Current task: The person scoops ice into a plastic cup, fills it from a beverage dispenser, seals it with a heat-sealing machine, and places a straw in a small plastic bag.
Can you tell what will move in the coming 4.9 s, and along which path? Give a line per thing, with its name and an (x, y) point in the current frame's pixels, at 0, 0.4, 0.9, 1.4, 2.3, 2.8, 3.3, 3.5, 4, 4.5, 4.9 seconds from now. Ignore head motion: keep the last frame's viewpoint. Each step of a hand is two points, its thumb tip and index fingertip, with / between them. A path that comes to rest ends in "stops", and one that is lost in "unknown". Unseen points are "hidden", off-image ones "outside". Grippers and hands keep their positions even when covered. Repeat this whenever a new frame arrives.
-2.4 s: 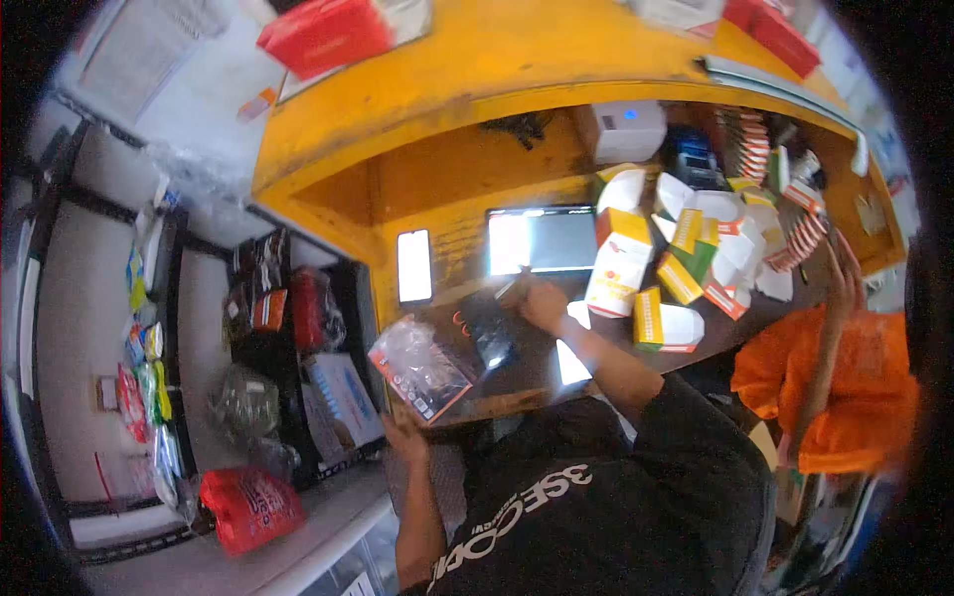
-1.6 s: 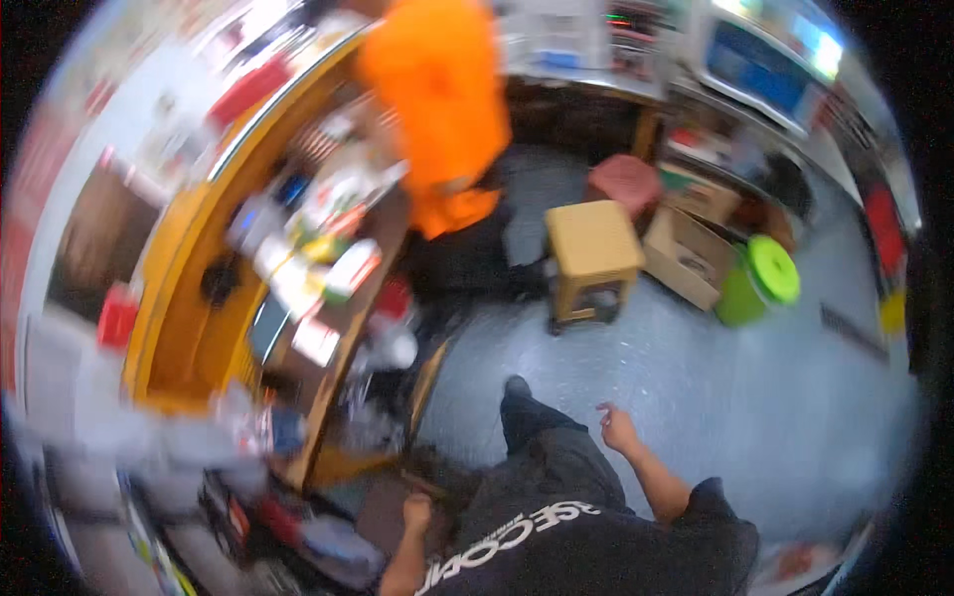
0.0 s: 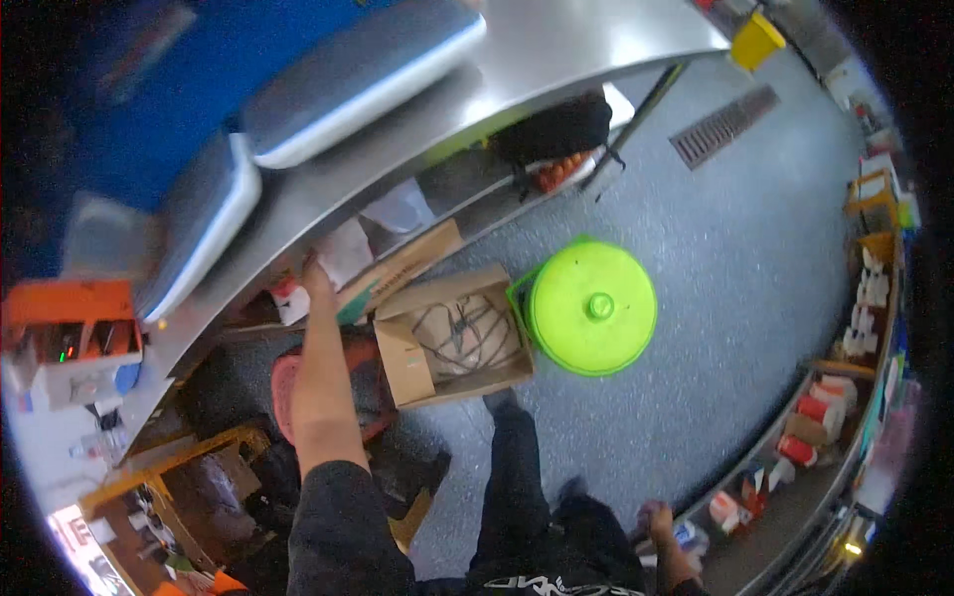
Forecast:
clear plastic cup: hidden hidden hidden hidden hidden (361, 393) (666, 471) (693, 456) (681, 460) (655, 495) (626, 540)
round green bucket lid: (593, 307) (593, 307) (593, 307) (593, 307) (593, 307) (593, 307) (592, 310) (619, 295) (695, 47) (605, 35) (633, 50)
left hand: (314, 252)/(314, 248) (316, 250)/(322, 245) (337, 251)/(330, 242) (341, 251)/(328, 248) (314, 278)/(304, 278) (358, 400)/(359, 401) (645, 469)/(641, 453) (683, 461)/(673, 433) (675, 440)/(668, 427) (644, 477)/(657, 478) (624, 516)/(637, 515)
right hand: (641, 512)/(642, 512) (596, 503)/(600, 497) (607, 505)/(612, 496) (618, 508)/(623, 498) (657, 482)/(660, 472) (637, 390)/(643, 370) (586, 328)/(585, 298) (621, 316)/(617, 281) (721, 19)/outside (673, 96)/(669, 64) (713, 435)/(717, 429)

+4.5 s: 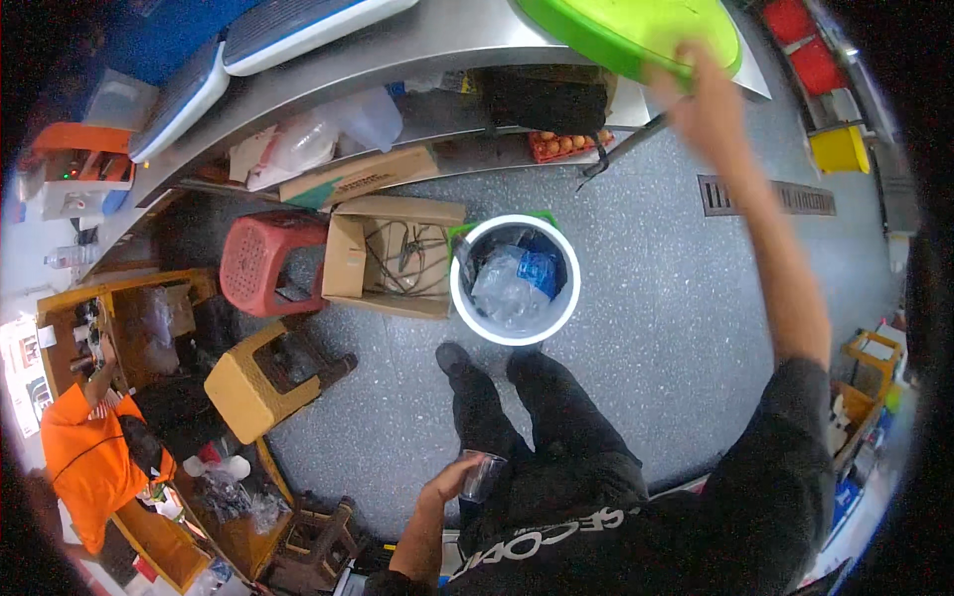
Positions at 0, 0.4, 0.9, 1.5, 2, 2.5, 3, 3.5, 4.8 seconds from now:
clear plastic cup: (480, 475) (425, 496) (464, 350) (492, 320) (486, 340) (487, 343) (479, 344) (476, 345) (484, 353)
round green bucket lid: (634, 27) (664, 55) hidden hidden hidden hidden hidden hidden hidden
clear and blue plastic ice bag: (514, 285) (514, 285) (520, 278) (524, 278) (534, 271) (532, 271) (564, 281) (535, 285) (531, 293)
left hand: (477, 452)/(492, 461) (430, 472)/(450, 481) (448, 349)/(486, 347) (514, 322)/(507, 319) (494, 341)/(500, 332) (489, 350)/(496, 331) (470, 351)/(491, 335) (465, 352)/(490, 339) (472, 363)/(493, 343)
right hand: (649, 102)/(664, 70) (563, 457)/(574, 454) (519, 308)/(518, 300) (520, 301)/(518, 288) (520, 284)/(525, 273) (530, 291)/(529, 283) (549, 288)/(553, 282) (520, 308)/(524, 302) (515, 278)/(517, 270)

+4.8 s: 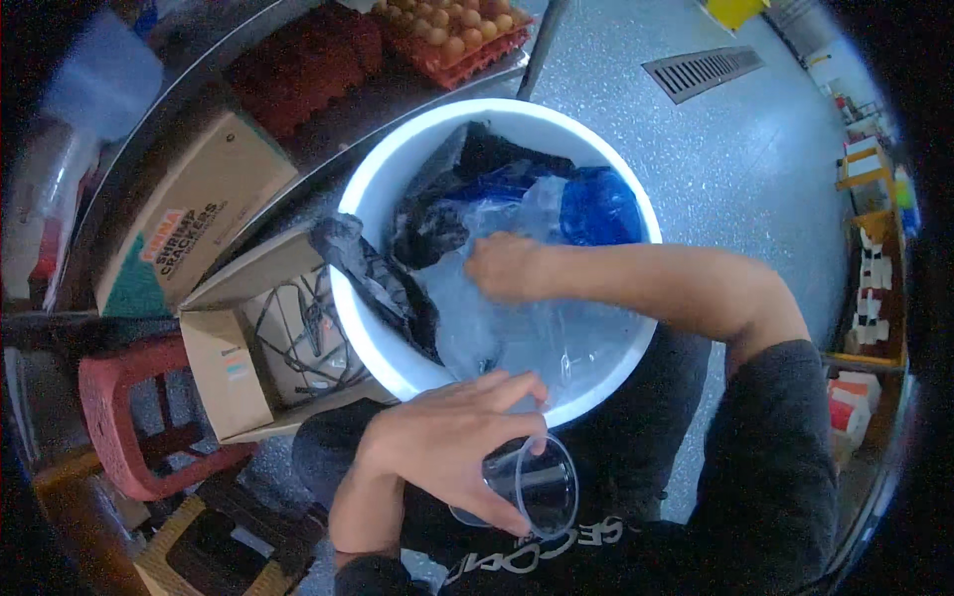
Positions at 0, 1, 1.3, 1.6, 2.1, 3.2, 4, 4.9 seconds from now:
clear plastic cup: (519, 486) (515, 481) (526, 474) (530, 468) (534, 469) (523, 478) (525, 472) (515, 480)
metal ice scoop: hidden hidden hidden (568, 301) (550, 311) (544, 295) (535, 312) (494, 306)
left hand: (501, 527)/(528, 448) (511, 519)/(531, 438) (520, 513)/(539, 429) (523, 506)/(537, 421) (504, 512)/(542, 419) (484, 521)/(536, 429) (502, 515)/(527, 427) (473, 523)/(535, 430)
right hand: (494, 274)/(489, 258) (535, 270)/(537, 259) (547, 291)/(543, 279) (565, 278)/(562, 271) (550, 293)/(550, 286) (545, 261)/(533, 247) (549, 292)/(550, 286) (507, 320)/(502, 307)

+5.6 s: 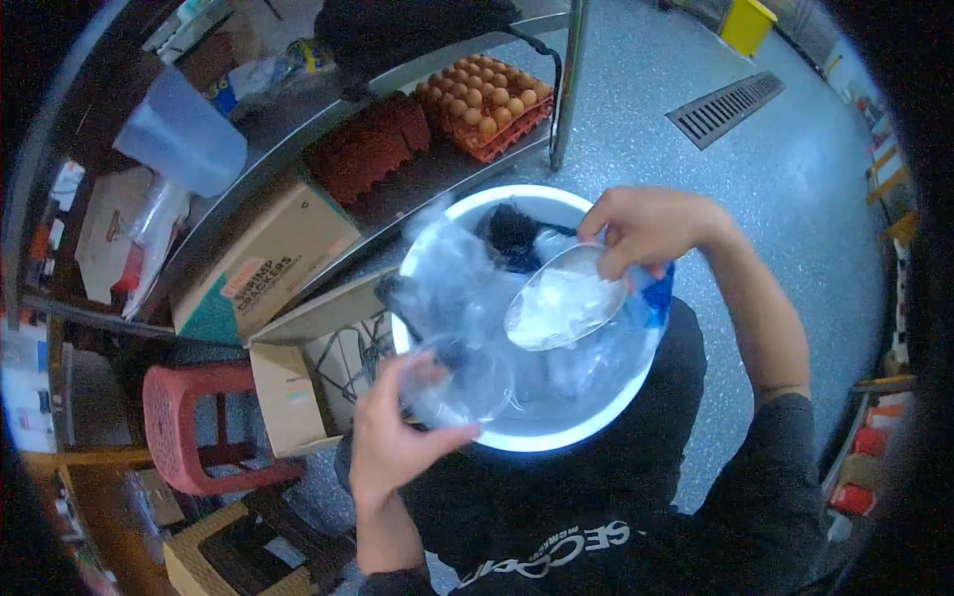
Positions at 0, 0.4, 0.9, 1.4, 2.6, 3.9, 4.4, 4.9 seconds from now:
clear plastic cup: (455, 384) (525, 351) (540, 430) (558, 471) (472, 447) (389, 350) (398, 346) (407, 343)
metal ice scoop: (566, 298) (571, 289) hidden hidden (541, 371) (498, 300) (505, 321) (516, 333)
left hand: (483, 439)/(435, 356) (545, 391)/(501, 314) (541, 468)/(536, 394) (559, 516)/(558, 446) (525, 486)/(481, 399) (434, 374)/(346, 326) unknown
right hand: (609, 275)/(613, 270) (632, 276)/(644, 248) (566, 342)/(556, 323) (547, 295)/(546, 292) (528, 362)/(525, 352) (516, 309)/(523, 314) (532, 324)/(535, 328) (538, 354)/(537, 349)

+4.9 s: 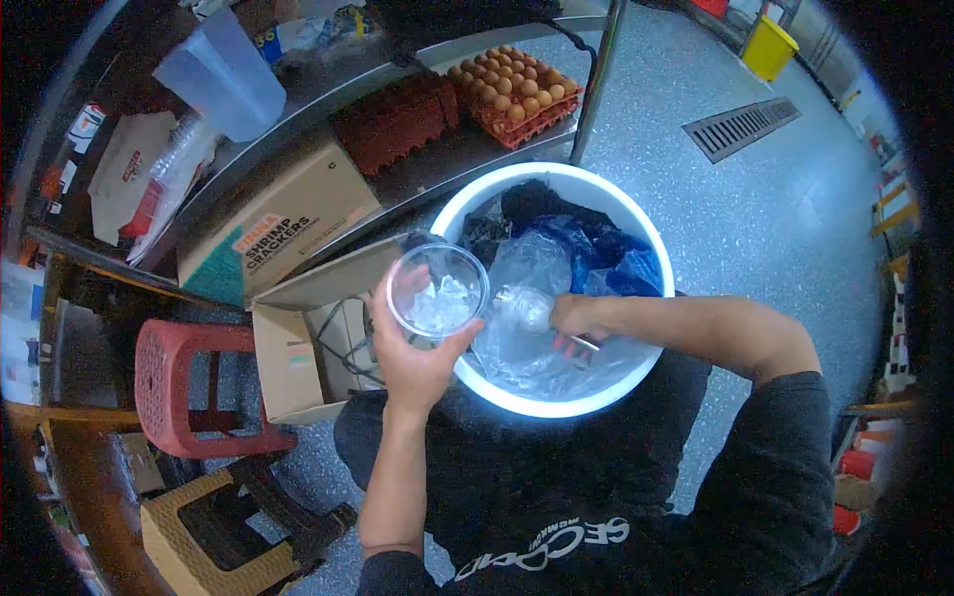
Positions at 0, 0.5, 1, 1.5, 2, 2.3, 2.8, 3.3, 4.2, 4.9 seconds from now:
clear plastic cup: (437, 294) (447, 283) (494, 253) (512, 250) (460, 249) (427, 316) (421, 338) (433, 345) (425, 364) (424, 345)
metal ice scoop: (529, 310) (556, 297) (584, 224) (646, 203) (576, 270) (554, 289) hidden hidden (503, 309) (524, 277)
left hand: (478, 322)/(399, 262) (483, 313)/(407, 251) (525, 288)/(455, 214) (555, 282)/(488, 214) (492, 286)/(421, 198) (456, 344)/(374, 279) (463, 373)/(365, 295) (471, 375)/(373, 302) (466, 397)/(372, 323) (471, 376)/(378, 305)
right hand: (550, 331)/(548, 328) (574, 321)/(569, 324) (631, 209)/(642, 213) (689, 196)/(712, 184) (556, 279)/(555, 272) (576, 282)/(570, 270) (554, 312)/(552, 305) (498, 264)/(498, 264) (519, 312)/(525, 308) (551, 272)/(558, 274)

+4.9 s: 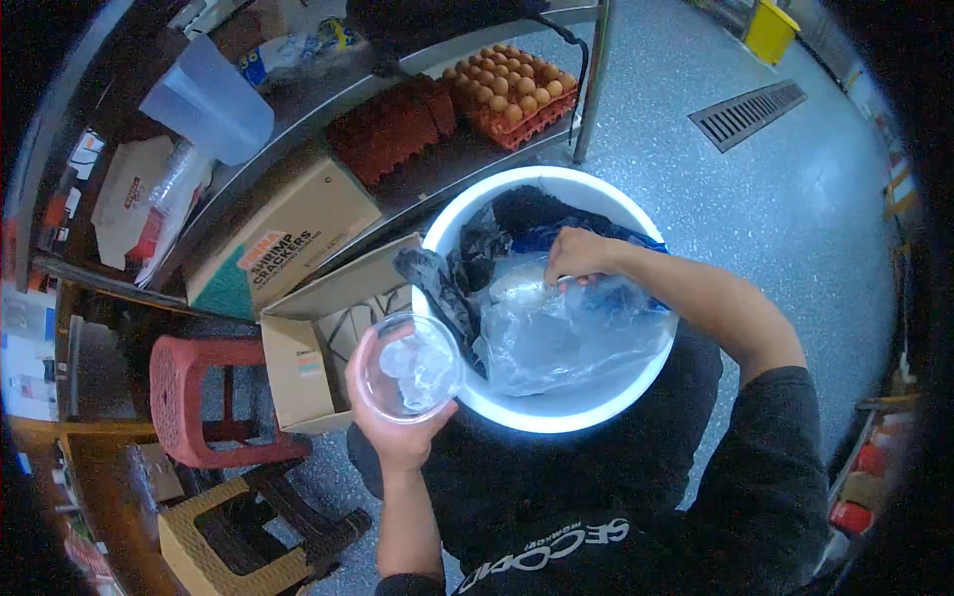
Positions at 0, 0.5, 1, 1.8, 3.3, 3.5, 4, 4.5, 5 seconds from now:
clear plastic cup: (411, 368) (433, 320) (505, 297) (476, 313) (483, 315) (483, 315) (473, 318) (466, 315) (497, 306)
metal ice scoop: (525, 286) (544, 264) (584, 210) hidden (574, 351) (571, 348) (562, 341) (552, 332) (606, 269)
left hand: (458, 399)/(367, 328) (478, 348)/(393, 292) (535, 333)/(462, 264) (521, 342)/(434, 281) (522, 337)/(436, 285) (524, 340)/(435, 285) (520, 344)/(423, 292) (514, 338)/(417, 290) (523, 334)/(453, 280)
right hand: (552, 279)/(560, 281) (590, 252)/(602, 257) (641, 227)/(653, 196) (560, 329)/(564, 321) (563, 323)/(562, 319) (569, 321)/(567, 318) (576, 344)/(565, 333) (575, 310)/(581, 301) (645, 248)/(655, 244)

